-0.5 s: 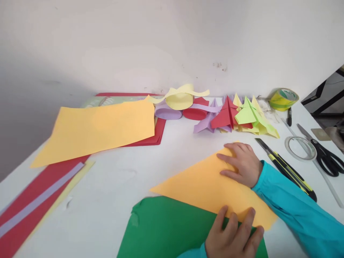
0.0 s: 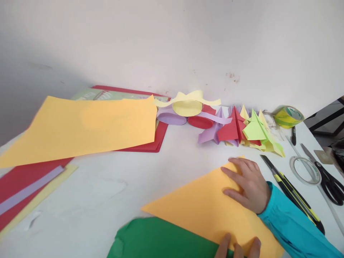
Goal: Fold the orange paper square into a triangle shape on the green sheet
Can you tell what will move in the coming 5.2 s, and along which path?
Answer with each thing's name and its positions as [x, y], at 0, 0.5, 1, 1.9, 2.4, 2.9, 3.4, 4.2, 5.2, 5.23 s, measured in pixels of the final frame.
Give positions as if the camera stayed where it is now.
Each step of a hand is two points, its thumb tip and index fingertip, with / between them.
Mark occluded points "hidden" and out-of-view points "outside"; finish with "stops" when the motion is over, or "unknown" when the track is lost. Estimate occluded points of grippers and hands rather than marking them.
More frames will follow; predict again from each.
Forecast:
folded orange paper sheet: [215, 206] [214, 204] [213, 205] [219, 208] [221, 207] stops

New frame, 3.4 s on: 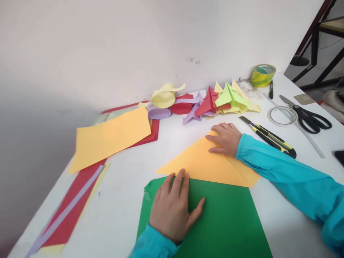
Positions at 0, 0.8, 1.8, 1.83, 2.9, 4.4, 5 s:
left hand: [200, 197]/[191, 175] [182, 185]/[163, 173] [185, 186]/[167, 173] [185, 186]/[167, 173] [201, 198]/[195, 177] [181, 200]/[173, 176] [197, 208]/[190, 177]

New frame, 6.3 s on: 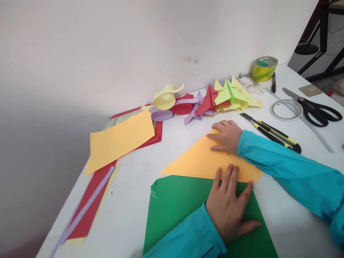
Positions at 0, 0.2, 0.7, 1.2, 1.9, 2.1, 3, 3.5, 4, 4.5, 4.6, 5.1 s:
folded orange paper sheet: [211, 159] [212, 160] [212, 161] [215, 161] [215, 161] [215, 161] [209, 160] [210, 151] [210, 183] [217, 180] [216, 182] [216, 186]
left hand: [261, 230]/[253, 182] [262, 230]/[256, 183] [234, 220]/[228, 178] [183, 195]/[174, 175] [176, 188]/[163, 173] [176, 186]/[163, 172] [226, 189]/[218, 165] [207, 179]/[210, 172] [186, 176]/[194, 170] [200, 183]/[202, 177] [205, 193]/[207, 185] [196, 199]/[203, 193]
right hand: [210, 149]/[207, 136] [210, 149]/[207, 136] [211, 148]/[208, 136] [212, 148]/[208, 136] [211, 147]/[209, 136] [211, 148]/[208, 136] [214, 143]/[207, 133] [216, 176]/[213, 170] [225, 215]/[213, 195] [218, 225]/[214, 190] [220, 235]/[213, 194] [233, 206]/[220, 181]

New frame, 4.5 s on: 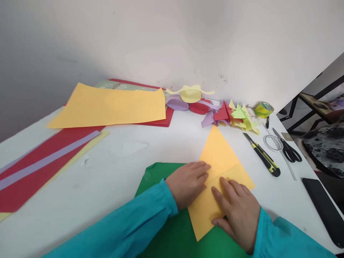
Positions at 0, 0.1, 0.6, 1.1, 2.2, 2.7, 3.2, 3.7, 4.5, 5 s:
folded orange paper sheet: [219, 179] [218, 181] [215, 185] [214, 185] [217, 182] [213, 166] [217, 170] stops
left hand: [205, 178]/[206, 174] [206, 189]/[208, 182] [195, 192]/[203, 189] [188, 191]/[195, 191] [180, 200]/[192, 194] [182, 182]/[186, 164] [218, 215]/[215, 195] [218, 209]/[220, 200] [218, 196]/[214, 186] [222, 212]/[220, 196]
right hand: [210, 223]/[213, 189] [213, 232]/[213, 191] [225, 207]/[220, 181] [227, 227]/[219, 192] [244, 200]/[229, 184] [232, 166]/[234, 170] [234, 168]/[240, 168] [231, 166]/[239, 165] [230, 165]/[238, 166] [230, 165]/[236, 166]

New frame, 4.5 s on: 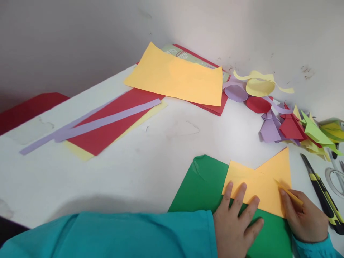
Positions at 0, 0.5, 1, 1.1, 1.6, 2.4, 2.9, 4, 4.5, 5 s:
folded orange paper sheet: [262, 185] [261, 184] [261, 184] [260, 184] [257, 185] [274, 180] [275, 181] [279, 182] [274, 178] [266, 176]
left hand: [262, 222]/[261, 208] [257, 237]/[259, 219] [256, 229]/[254, 222] [258, 227]/[255, 222] outside/[261, 217] [267, 230]/[283, 219] [256, 222]/[284, 216] [253, 225]/[270, 211] [255, 228]/[271, 212] [259, 227]/[278, 215]
right hand: [283, 192]/[285, 192] [283, 191]/[284, 192] [282, 191]/[283, 192] [282, 192]/[283, 192] [281, 188]/[283, 195] [278, 187]/[281, 179] [280, 182]/[278, 174] [313, 230]/[292, 217] [297, 217]/[289, 217] unknown

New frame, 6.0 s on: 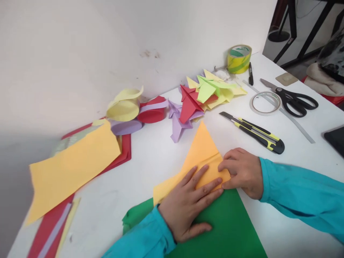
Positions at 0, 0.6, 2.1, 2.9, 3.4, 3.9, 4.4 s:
folded orange paper sheet: [195, 168] [184, 170] [188, 167] stops
left hand: [212, 229]/[224, 190] [203, 234]/[214, 192] [208, 236]/[218, 187] [209, 235]/[219, 187] [210, 235]/[221, 187] [214, 231]/[222, 184] [214, 234]/[223, 184]
right hand: [229, 184]/[220, 189] [206, 169]/[200, 164] [205, 169]/[198, 164] [205, 169]/[199, 164] [206, 168]/[199, 164] [205, 167]/[198, 163] [208, 165]/[195, 155]

